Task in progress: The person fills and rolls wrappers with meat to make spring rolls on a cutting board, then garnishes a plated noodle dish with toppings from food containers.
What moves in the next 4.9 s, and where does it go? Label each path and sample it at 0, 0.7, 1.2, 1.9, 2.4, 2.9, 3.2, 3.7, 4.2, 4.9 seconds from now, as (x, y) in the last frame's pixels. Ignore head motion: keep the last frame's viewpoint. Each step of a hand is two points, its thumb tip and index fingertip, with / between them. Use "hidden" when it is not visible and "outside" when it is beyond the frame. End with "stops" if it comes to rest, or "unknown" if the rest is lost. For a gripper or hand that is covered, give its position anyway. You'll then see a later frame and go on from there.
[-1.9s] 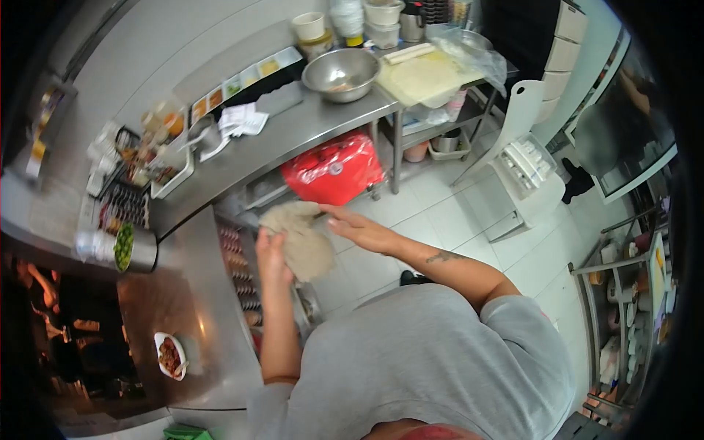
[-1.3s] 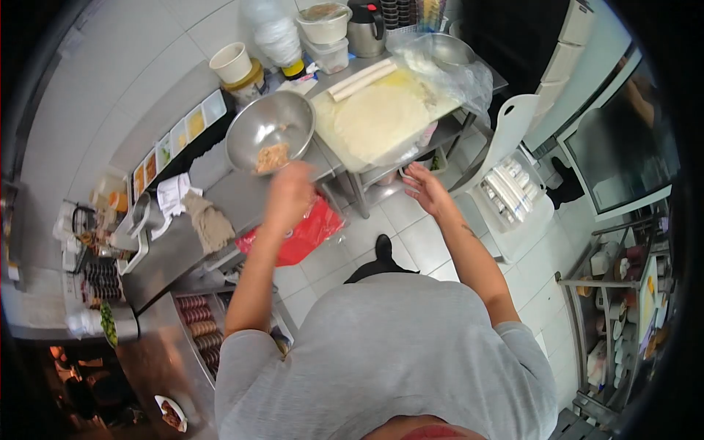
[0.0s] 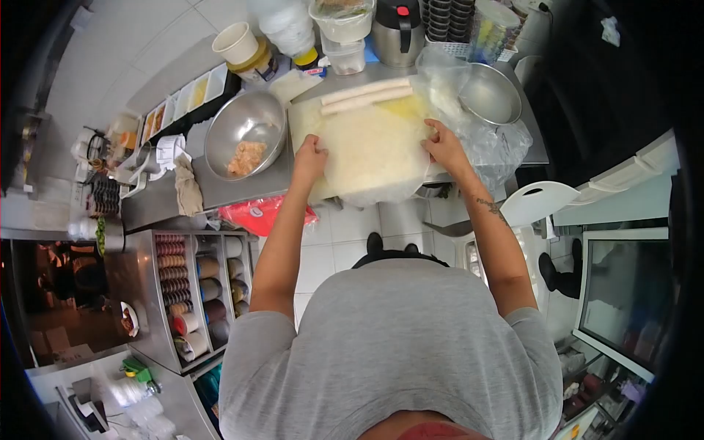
round spring roll wrapper: (374, 156) (374, 154) (369, 152) (362, 136) (358, 146) (385, 154) (388, 158) (379, 153) (359, 146) (357, 142)
left hand: (323, 150)/(316, 140) (328, 135)/(320, 133) (327, 144)/(327, 133) (488, 113)/(491, 113) (444, 66)/(447, 64) (374, 117)/(378, 114) (398, 103)/(400, 102) (343, 125)/(346, 118) (460, 102)/(469, 101) (456, 82)/(459, 78)
right hand: (423, 141)/(426, 123) (412, 123)/(412, 104) (411, 163)/(409, 145) (422, 156)/(419, 147) stops

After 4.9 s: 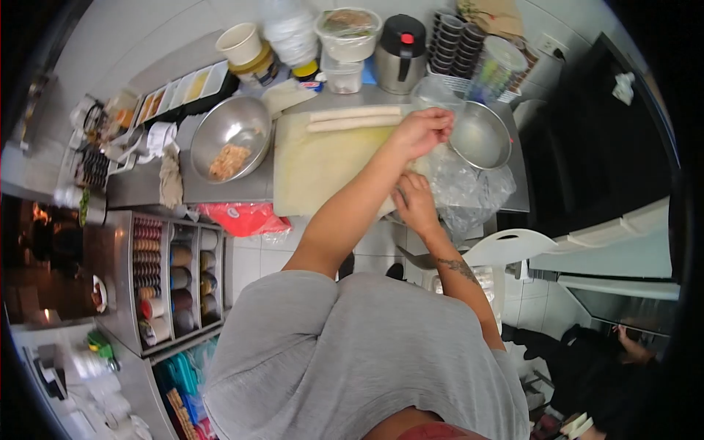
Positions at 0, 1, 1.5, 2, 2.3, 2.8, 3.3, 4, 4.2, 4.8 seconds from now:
round spring roll wrapper: (336, 165) (358, 176) (354, 177) (358, 180) (366, 184) (338, 173) (342, 177) (335, 167) (335, 167) (348, 177)
portion of minced meat filling: (229, 161) (229, 161) (229, 161) (229, 161) (229, 161) (229, 161) (229, 161) (239, 160) (229, 146) (334, 163)
left hand: (446, 120)/(450, 116) (333, 139)/(339, 134) (323, 152)/(326, 145) (343, 146)/(349, 142) (377, 139)/(382, 137) (388, 164)/(392, 161) (240, 145)/(239, 142) (245, 156)/(249, 146) (226, 138)/(225, 127) (330, 171)/(339, 158)
right hand: (396, 191)/(397, 181) (394, 192)/(395, 183) (394, 192)/(395, 182) (394, 192)/(395, 184) (397, 196)/(400, 185) (400, 199)/(404, 188) (379, 199)/(379, 184) (251, 140)/(251, 149) (271, 138)/(273, 139) (383, 214)/(381, 201)

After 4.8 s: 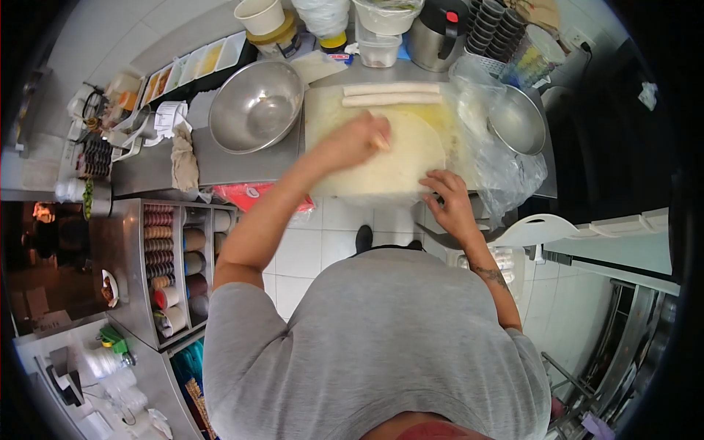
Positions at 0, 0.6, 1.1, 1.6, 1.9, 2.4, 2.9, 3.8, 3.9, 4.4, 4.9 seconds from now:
portion of minced meat filling: (380, 141) (380, 166) (384, 165) (381, 163) (384, 156) (387, 162) (385, 163) (365, 161) (362, 159) (393, 163) (397, 161)
left hand: (376, 149)/(386, 136) (364, 169)/(371, 157) (328, 134)/(326, 132) (350, 150)/(351, 141) (378, 173)/(384, 166) (378, 173)/(384, 154) (362, 169)/(367, 151) (357, 169)/(362, 150) (354, 170)/(361, 152) (372, 161)/(374, 154) (404, 164)/(405, 162)
right hand: (429, 196)/(427, 182) (390, 170)/(390, 156) (393, 174)/(395, 143) (397, 174)/(396, 156) (396, 170)/(390, 158) (393, 177)/(389, 147) (406, 169)/(405, 149) (374, 165)/(373, 143) (367, 170)/(365, 145) (405, 171)/(404, 153) (418, 169)/(416, 152)

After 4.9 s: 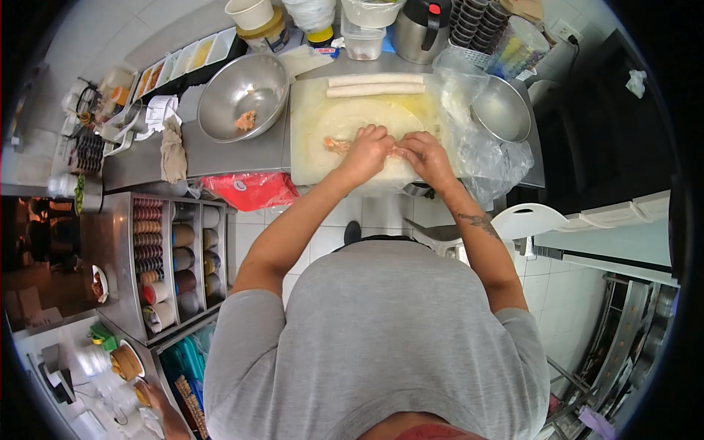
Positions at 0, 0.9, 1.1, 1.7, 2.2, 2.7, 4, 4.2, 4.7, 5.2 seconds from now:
portion of minced meat filling: (380, 148) (385, 149) (383, 151) (361, 148) (346, 148) (359, 148) (366, 148) (366, 148) (372, 152) (367, 176)
left hand: (387, 151)/(388, 149) (383, 155)/(382, 137) (373, 164)/(376, 140) (347, 149)/(346, 132) (331, 153)/(337, 141) (326, 145)/(327, 138) (290, 180)/(292, 159) (276, 206)/(275, 190) (331, 155)/(330, 142) (266, 218)/(265, 202)
right hand: (401, 156)/(399, 139) (413, 158)/(410, 137) (392, 161)/(391, 133) (370, 155)/(371, 134) (349, 154)/(348, 134) (368, 132)/(368, 109) (412, 144)/(420, 110) (459, 112)/(465, 97) (421, 153)/(420, 140) (305, 164)/(300, 143)

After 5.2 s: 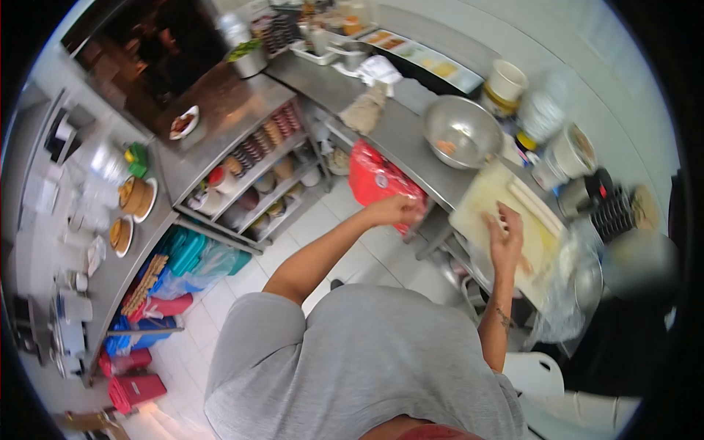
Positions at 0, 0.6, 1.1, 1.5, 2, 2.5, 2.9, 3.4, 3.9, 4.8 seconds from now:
beige cloth: (364, 110) (359, 119) (256, 137) (226, 179) (200, 188) (181, 186) (176, 202) (172, 201) (195, 184) (223, 156)
tall bamboo steamer stack on plate: (136, 197) (136, 197) (136, 197) (136, 197) (136, 197) (136, 197) (136, 197) (139, 197) (170, 169) (201, 132)
short bamboo steamer on plate: (121, 234) (121, 234) (121, 234) (121, 234) (121, 234) (121, 234) (121, 234) (128, 243) (144, 222) (167, 154)
left hand: (418, 224)/(421, 213) (257, 287)/(252, 279) (260, 175)/(262, 161) (229, 156)/(230, 151) (212, 174)/(208, 172) (183, 171)/(180, 169) (152, 218)/(154, 210) (120, 259)/(119, 256) (131, 235)/(131, 230) (164, 173)/(166, 172)
right hand: (491, 219)/(499, 204) (353, 104)/(355, 100) (240, 121)/(245, 113) (230, 170)/(219, 158) (214, 160)/(209, 167) (169, 168)/(172, 172) (160, 184)/(169, 186) (155, 189)/(163, 185) (190, 164)/(198, 161) (224, 132)/(232, 133)

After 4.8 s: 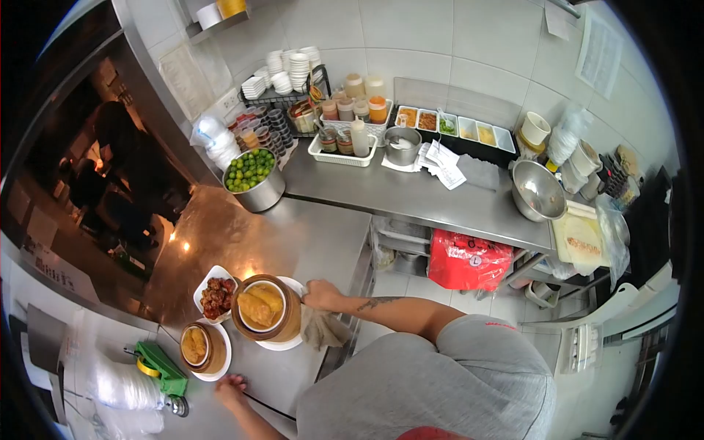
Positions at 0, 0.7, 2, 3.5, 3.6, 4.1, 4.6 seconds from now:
beige cloth: (324, 328) (329, 322) (301, 316) (489, 211) (483, 209) stops
tall bamboo steamer stack on plate: (267, 310) (268, 305) (233, 274) stops
short bamboo steamer on plate: (204, 348) (201, 331) stops
white dish of braised meat: (217, 295) (213, 291) (186, 284) hidden hidden hidden hidden
left hand: (225, 377)/(223, 373) (235, 326)/(225, 313) (258, 335)/(256, 331) (525, 192)/(525, 185) (552, 204)/(555, 199) (598, 250)/(600, 241) (591, 255)/(593, 245)
right hand: (305, 298)/(310, 293) (303, 294)/(310, 289) (287, 305)/(282, 300) (595, 277)/(595, 273) (602, 276)/(601, 271) (603, 256)/(605, 245) (602, 253)/(601, 244)

